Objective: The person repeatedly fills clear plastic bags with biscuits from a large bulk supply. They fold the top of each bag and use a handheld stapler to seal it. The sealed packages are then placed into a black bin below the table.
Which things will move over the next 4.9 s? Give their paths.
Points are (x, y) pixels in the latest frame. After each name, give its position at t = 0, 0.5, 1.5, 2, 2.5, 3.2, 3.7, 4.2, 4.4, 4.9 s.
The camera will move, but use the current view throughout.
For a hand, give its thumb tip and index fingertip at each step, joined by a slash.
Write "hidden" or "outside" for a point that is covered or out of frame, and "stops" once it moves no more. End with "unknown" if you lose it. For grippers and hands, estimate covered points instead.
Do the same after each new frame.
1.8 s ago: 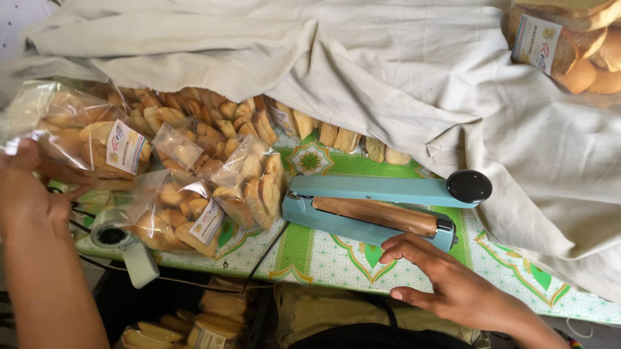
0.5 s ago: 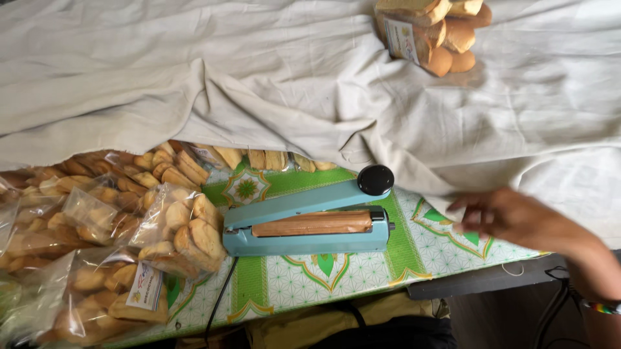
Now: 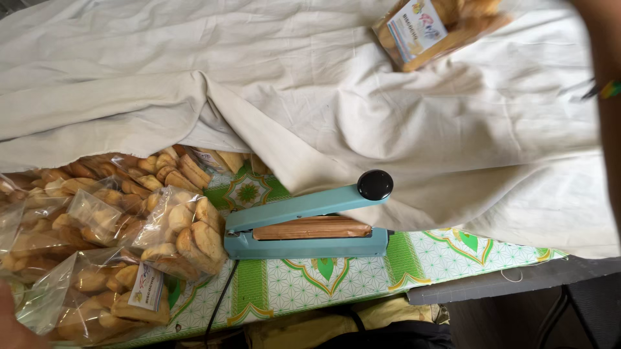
white cloth sheet: (320, 107) (320, 107) (308, 104) (265, 132) stops
clear labeled bag of biscuits: (437, 29) (397, 268) (305, 268) (323, 268) (321, 271) (314, 279) (311, 284) (311, 281) (313, 284) (324, 288)
right hand: (468, 14)/(480, 13) (300, 58)/(315, 67) (398, 173)/(394, 162) (361, 252)/(339, 225) (362, 235)/(330, 226) (325, 225)/(321, 226) (328, 271)/(329, 268) (335, 272)/(334, 271) (337, 267)/(342, 269) (348, 291)/(334, 270)

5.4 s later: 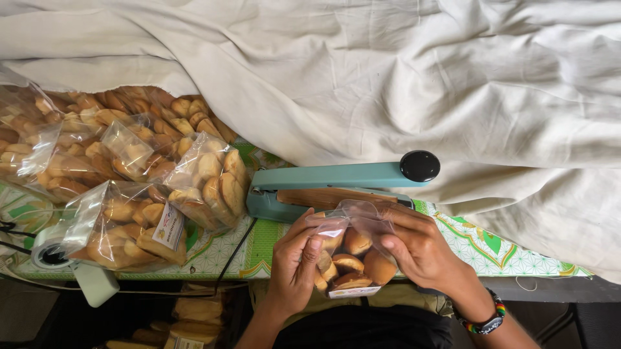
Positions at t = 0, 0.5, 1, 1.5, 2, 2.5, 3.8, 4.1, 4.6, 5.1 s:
clear labeled bag of biscuits: (352, 254) (346, 255) (346, 254) (347, 255) (344, 256) (347, 259) (350, 259) (350, 253) (345, 255) (340, 250)
left hand: (318, 235)/(338, 228) (309, 237)/(336, 241) (313, 235)/(338, 238) (312, 235)/(337, 238) (314, 235)/(336, 237) (316, 236)/(338, 238) (336, 257)/(334, 249) (323, 248)/(333, 242) (315, 233)/(337, 239) (313, 231)/(334, 232)
right hand: (382, 239)/(368, 226) (371, 213)/(366, 218) (369, 217)/(372, 221) (382, 239)/(363, 231) (370, 261)/(358, 242) (378, 265)/(352, 243) (393, 264)/(393, 257) (393, 255)/(393, 251) (369, 245)/(372, 249) (367, 225)/(351, 225)

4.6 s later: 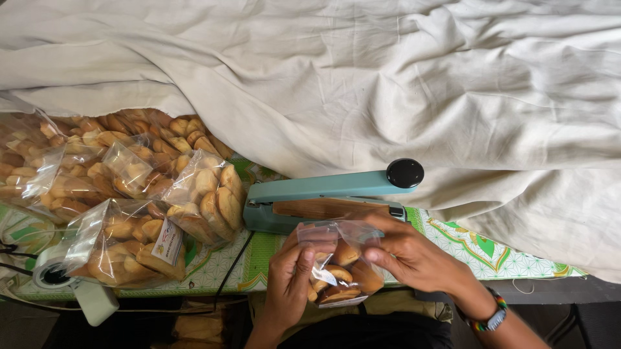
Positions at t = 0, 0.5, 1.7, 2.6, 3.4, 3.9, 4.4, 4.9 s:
clear labeled bag of biscuits: (341, 265) (336, 260) (341, 265) (371, 295) (356, 258) (338, 261) stops
left hand: (311, 245)/(332, 250) (309, 242)/(330, 243) (327, 253)/(303, 227) (323, 277)/(363, 279) (312, 239)/(350, 242) (298, 240)/(331, 242) (296, 232)/(333, 239) (295, 235)/(330, 241)
right hand: (363, 254)/(366, 258) (361, 235)/(346, 236) (345, 248)/(368, 217) (373, 227)/(370, 224) (384, 185)/(371, 175) (335, 184)/(340, 183) (336, 188)/(337, 190) (335, 190)/(336, 195)

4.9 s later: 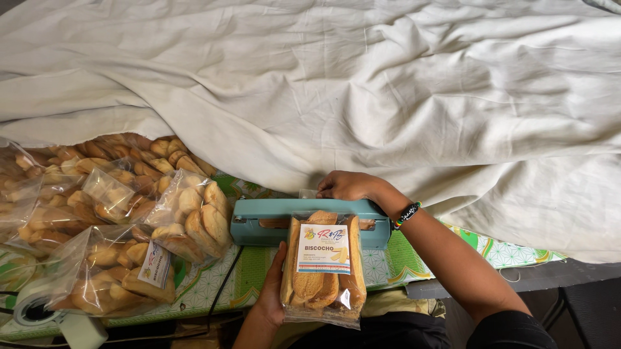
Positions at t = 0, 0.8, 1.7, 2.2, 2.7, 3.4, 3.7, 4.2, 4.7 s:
clear labeled bag of biscuits: (324, 267) (325, 269) (325, 268) (324, 267) (327, 265) (327, 273) (328, 274) (331, 274) (335, 280)
left hand: (282, 246)/(317, 249) (281, 246)/(318, 248) (282, 246)/(319, 249) (280, 245)/(318, 248) (283, 248)/(320, 250) (306, 294)/(279, 229) (312, 273)/(308, 269) (298, 261)/(310, 256) (341, 276)/(291, 226)
right hand: (319, 198)/(321, 203) (326, 200)/(317, 196) (325, 200)/(315, 195) (324, 199)/(314, 195) (311, 174)/(307, 162) (336, 265)/(331, 256) (341, 272)/(335, 266) (360, 272)/(364, 265) (333, 269)/(323, 242)

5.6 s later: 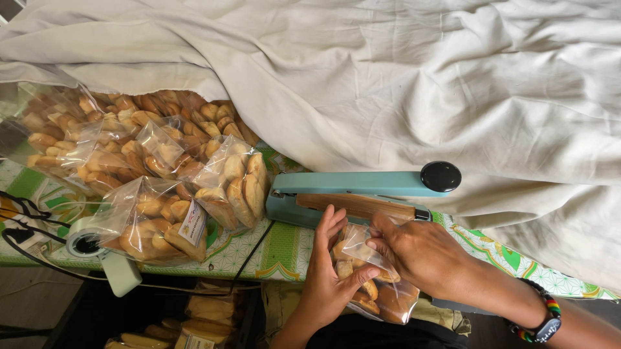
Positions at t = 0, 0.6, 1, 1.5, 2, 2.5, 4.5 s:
white cloth sheet: (364, 87) (364, 87) (364, 87) (381, 73) (387, 50) (399, 46) (368, 59)
clear labeled bag of biscuits: (374, 274) (248, 254) (235, 236) (237, 238) (239, 243) (230, 245) (131, 117)
left hand: (377, 271)/(329, 209) (208, 262)/(197, 227) (208, 245)/(206, 239) (255, 265)/(189, 259) (245, 278)/(182, 264) (264, 275)/(210, 265) (342, 316)/(320, 233)
right hand: (371, 245)/(377, 231) (384, 195)/(383, 179) (507, 207)/(494, 201) (496, 128)/(484, 132) (524, 67)/(533, 54) (554, 181)/(595, 145) unknown

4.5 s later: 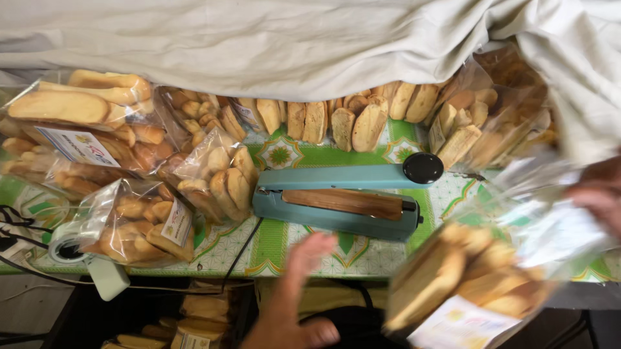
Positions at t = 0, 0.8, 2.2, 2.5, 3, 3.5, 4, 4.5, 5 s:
clear labeled bag of biscuits: hidden (351, 267) (339, 268) (341, 264) (342, 263) (341, 259) (360, 306) (361, 269) (355, 261)
left hand: (330, 319)/(307, 233) (352, 313)/(293, 236) (320, 270)/(318, 269) (327, 253)/(332, 248) (323, 253)/(326, 255) (310, 236)/(327, 236) (322, 296)/(339, 283) (330, 255)/(337, 256) (325, 235)/(342, 243)

